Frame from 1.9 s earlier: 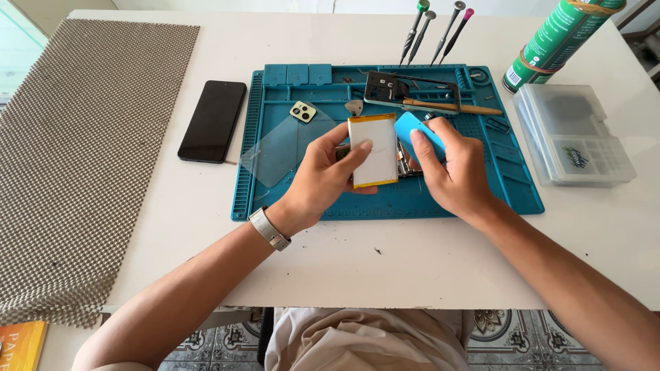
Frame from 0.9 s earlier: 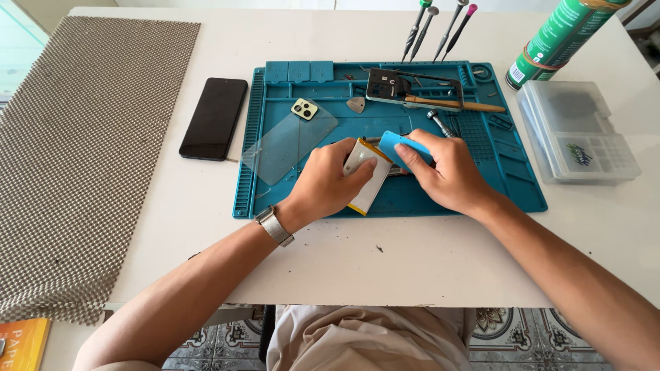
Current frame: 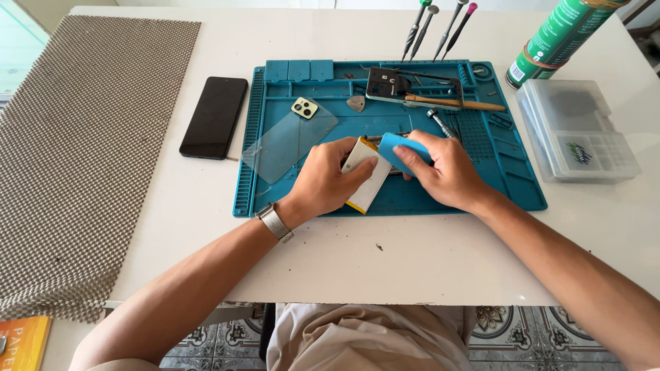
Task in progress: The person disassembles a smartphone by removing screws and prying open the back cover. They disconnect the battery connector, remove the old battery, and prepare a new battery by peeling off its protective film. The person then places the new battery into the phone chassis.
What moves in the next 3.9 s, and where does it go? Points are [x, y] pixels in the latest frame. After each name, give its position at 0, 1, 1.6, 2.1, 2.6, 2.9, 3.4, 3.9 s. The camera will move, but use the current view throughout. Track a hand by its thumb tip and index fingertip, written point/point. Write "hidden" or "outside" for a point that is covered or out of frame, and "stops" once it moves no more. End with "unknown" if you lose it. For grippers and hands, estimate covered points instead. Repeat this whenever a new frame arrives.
white phone battery with yellow edges: [366, 175] [366, 178] [368, 178] [364, 179] [367, 179] [364, 185] [370, 168] [358, 153]
blue plastic pry card: [403, 151] [395, 157] [391, 148] [376, 152] [380, 148] [370, 156] [394, 156] [386, 168]
left hand: [375, 162]/[363, 168] [374, 164]/[364, 170] [376, 160]/[362, 171] [369, 161]/[369, 162] [373, 161]/[363, 169] [370, 170]/[367, 165] [374, 151]/[368, 153] [364, 134]/[350, 138]
right hand: [395, 153]/[399, 160] [389, 163]/[399, 162] [385, 153]/[392, 153] [378, 165]/[389, 161] [381, 159]/[390, 156] [375, 169]/[394, 171] [393, 166]/[394, 156] [384, 176]/[392, 171]

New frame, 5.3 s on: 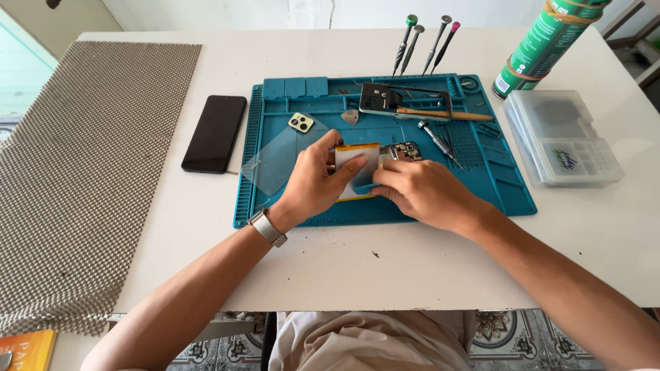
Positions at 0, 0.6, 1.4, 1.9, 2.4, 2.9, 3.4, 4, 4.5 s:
white phone battery with yellow edges: [357, 172] [356, 170] [355, 170] [355, 169] [353, 170] [351, 146] [363, 178] [358, 200] [356, 203]
blue plastic pry card: [367, 188] [366, 186] [363, 188] [353, 195] [348, 196] [395, 158] [402, 155] [400, 188] [400, 196]
left hand: [363, 159]/[339, 161] [363, 158]/[339, 161] [363, 157]/[342, 158] [361, 154]/[338, 159] [359, 153]/[339, 160] [340, 131]/[342, 133] [370, 177]/[367, 163] [372, 198]/[375, 182] [369, 202]/[357, 180]
right hand: [375, 193]/[377, 183] [374, 195]/[374, 182] [371, 194]/[376, 183] [363, 199]/[370, 189] [358, 202]/[366, 191] [389, 156]/[401, 164] [392, 155]/[405, 167] [394, 196]/[398, 195] [395, 204]/[397, 199]

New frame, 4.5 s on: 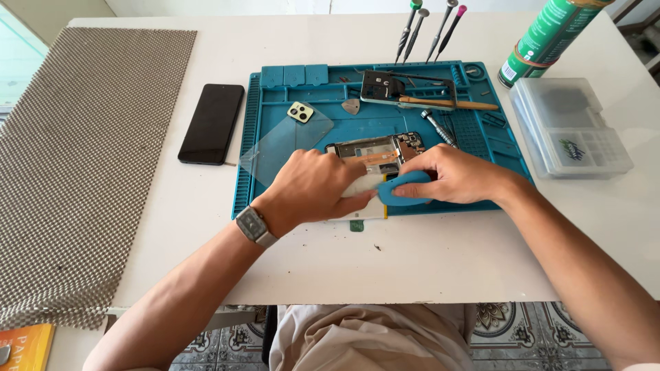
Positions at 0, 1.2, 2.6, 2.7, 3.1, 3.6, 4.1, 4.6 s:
blue plastic pry card: [403, 189] [400, 183] [398, 186] [399, 194] [397, 190] [397, 190] [394, 195] [394, 199]
left hand: [371, 195]/[359, 172] [368, 184]/[348, 180] stops
right hand: [398, 197]/[400, 191] [388, 198]/[412, 189] [386, 203]/[402, 199] [389, 204]/[403, 202] [386, 206]/[404, 202] [386, 205]/[412, 203] [385, 208]/[404, 205] [387, 210]/[399, 206]

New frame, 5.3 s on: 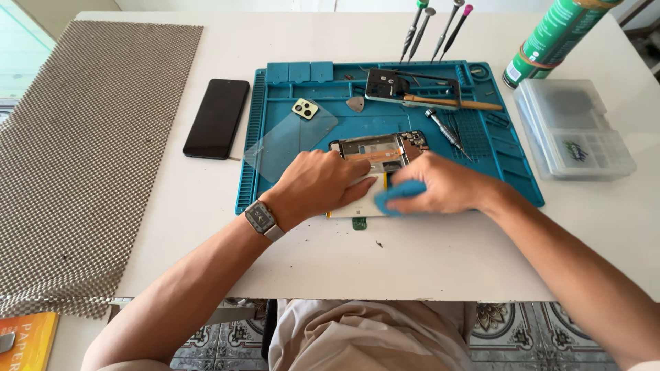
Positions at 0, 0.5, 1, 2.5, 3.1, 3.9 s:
blue plastic pry card: [399, 196] [400, 190] [401, 193] [411, 183] [417, 154] [411, 172]
left hand: [373, 182]/[356, 177] [371, 182]/[356, 174] [372, 182]/[359, 174] [374, 183]/[354, 176] [378, 222]/[364, 167] [379, 224]/[372, 172]
right hand: [393, 210]/[398, 202] [390, 202]/[402, 198] [392, 201]/[410, 198] [401, 189]/[417, 193] [403, 151]/[411, 164] [398, 184]/[405, 179]

